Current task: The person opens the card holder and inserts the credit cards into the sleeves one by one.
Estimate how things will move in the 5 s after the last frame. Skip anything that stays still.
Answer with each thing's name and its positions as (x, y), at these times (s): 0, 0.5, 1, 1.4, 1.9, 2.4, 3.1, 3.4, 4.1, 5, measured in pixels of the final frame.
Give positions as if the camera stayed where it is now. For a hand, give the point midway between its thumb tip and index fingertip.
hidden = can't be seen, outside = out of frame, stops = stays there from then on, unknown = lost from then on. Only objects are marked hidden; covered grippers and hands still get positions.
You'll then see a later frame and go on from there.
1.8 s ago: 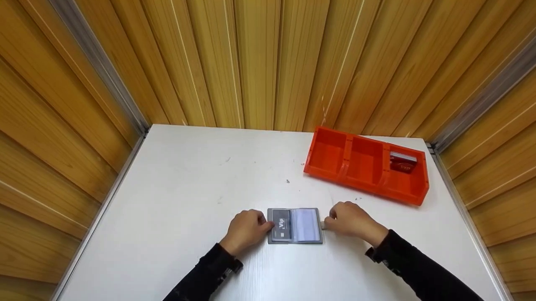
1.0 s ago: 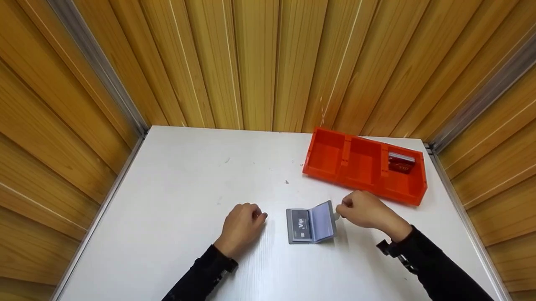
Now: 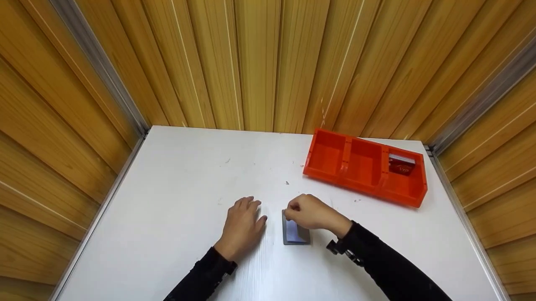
gray card holder: (296, 229) (295, 229) (295, 225) (296, 229) (296, 224) (296, 225) (296, 226) (306, 220) (313, 204) (295, 223)
right hand: (293, 220) (281, 227) (277, 230) (286, 227) (314, 214) (308, 224) (307, 221) (313, 213) (316, 208) (296, 222)

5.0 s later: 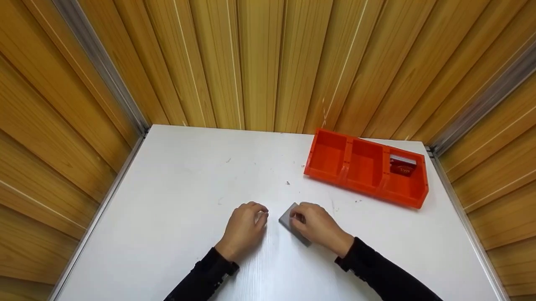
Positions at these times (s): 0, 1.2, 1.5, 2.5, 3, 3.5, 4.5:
left hand: (272, 216) (289, 230) (289, 228) (284, 220) (283, 227) (285, 237) (286, 237)
right hand: (297, 223) (319, 226) (318, 227) (310, 237) (316, 227) (316, 226) (310, 225)

